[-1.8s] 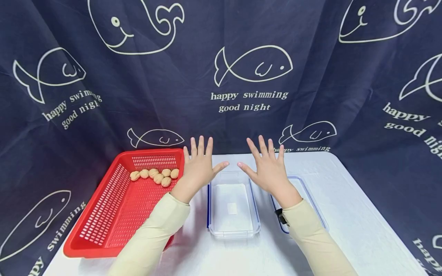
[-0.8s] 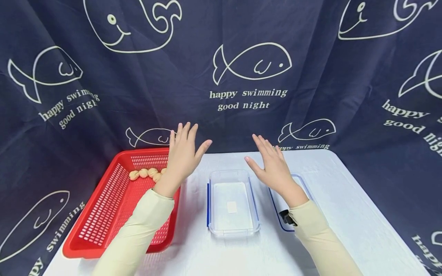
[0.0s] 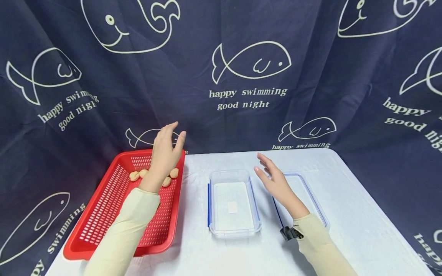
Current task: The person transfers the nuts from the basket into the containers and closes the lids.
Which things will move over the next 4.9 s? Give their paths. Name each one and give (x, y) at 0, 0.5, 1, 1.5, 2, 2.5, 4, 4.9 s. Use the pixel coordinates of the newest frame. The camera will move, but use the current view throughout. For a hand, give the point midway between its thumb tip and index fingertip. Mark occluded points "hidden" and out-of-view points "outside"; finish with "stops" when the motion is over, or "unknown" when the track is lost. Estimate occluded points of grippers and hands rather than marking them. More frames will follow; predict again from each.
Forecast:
walnut: (134, 176) (134, 176) (134, 176) (134, 176) (134, 176) (134, 176) (137, 177) (137, 167)
left hand: (185, 128) (172, 129) (159, 130) (144, 136) (132, 147) (131, 164) (139, 179) (139, 169)
right hand: (262, 162) (259, 177) (258, 186) (257, 188) stops

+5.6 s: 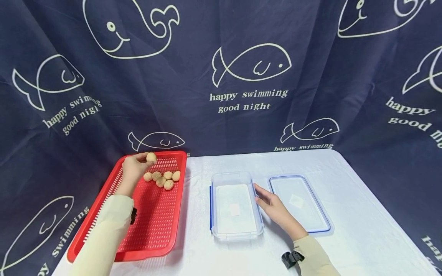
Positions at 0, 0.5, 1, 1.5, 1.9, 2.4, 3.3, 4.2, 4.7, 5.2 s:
walnut: (151, 158) (167, 150) (193, 150) (226, 160) (239, 179) (244, 200) (249, 218) (249, 224) stops
left hand: (154, 158) (171, 150) (198, 150) (231, 161) (244, 180) (250, 201) (256, 222) (253, 208) (240, 173) (205, 153)

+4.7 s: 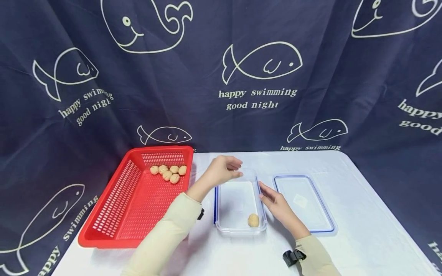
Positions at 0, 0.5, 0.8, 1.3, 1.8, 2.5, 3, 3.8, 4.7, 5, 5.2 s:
walnut: (154, 170) (154, 170) (154, 170) (154, 170) (154, 170) (155, 172) (154, 173) (157, 166) (170, 158) (179, 156) (185, 156)
left hand: (246, 170) (212, 149) (189, 146) (166, 153) (158, 163) (157, 172) (156, 174) (158, 167) (172, 159) (180, 157) (186, 157)

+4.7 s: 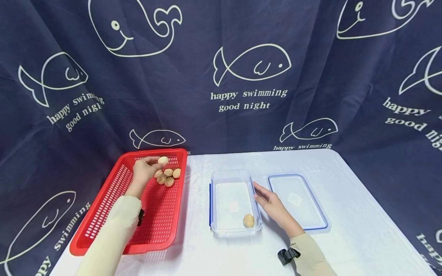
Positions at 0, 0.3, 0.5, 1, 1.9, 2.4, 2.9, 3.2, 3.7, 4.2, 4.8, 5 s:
walnut: (163, 161) (171, 159) (177, 158) (194, 160) (223, 170) (239, 180) (244, 190) (245, 196) (247, 202) (247, 207) stops
left hand: (165, 162) (173, 160) (179, 159) (197, 163) (226, 172) (243, 181) (248, 191) (249, 198) (250, 204) (252, 206) (248, 188) (248, 180)

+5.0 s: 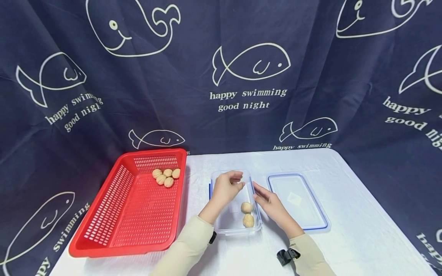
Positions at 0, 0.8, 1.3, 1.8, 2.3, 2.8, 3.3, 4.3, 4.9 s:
walnut: (157, 174) (157, 174) (157, 174) (157, 174) (157, 174) (158, 173) (158, 173) (156, 167) (162, 159)
left hand: (247, 180) (220, 138) (189, 137) (165, 145) (158, 159) (157, 174) (160, 175) (159, 168) (164, 159)

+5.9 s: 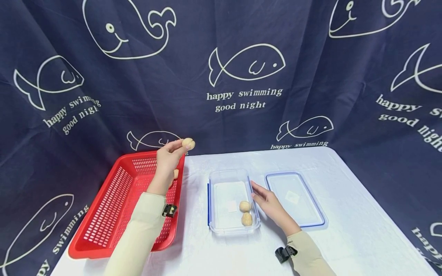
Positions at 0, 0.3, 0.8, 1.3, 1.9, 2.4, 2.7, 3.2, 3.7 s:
walnut: (189, 143) (201, 143) (219, 151) (231, 168) (238, 184) (241, 191) (242, 193) stops
left hand: (191, 143) (203, 143) (222, 152) (234, 169) (241, 185) (244, 192) (246, 193) (243, 193) (241, 182)

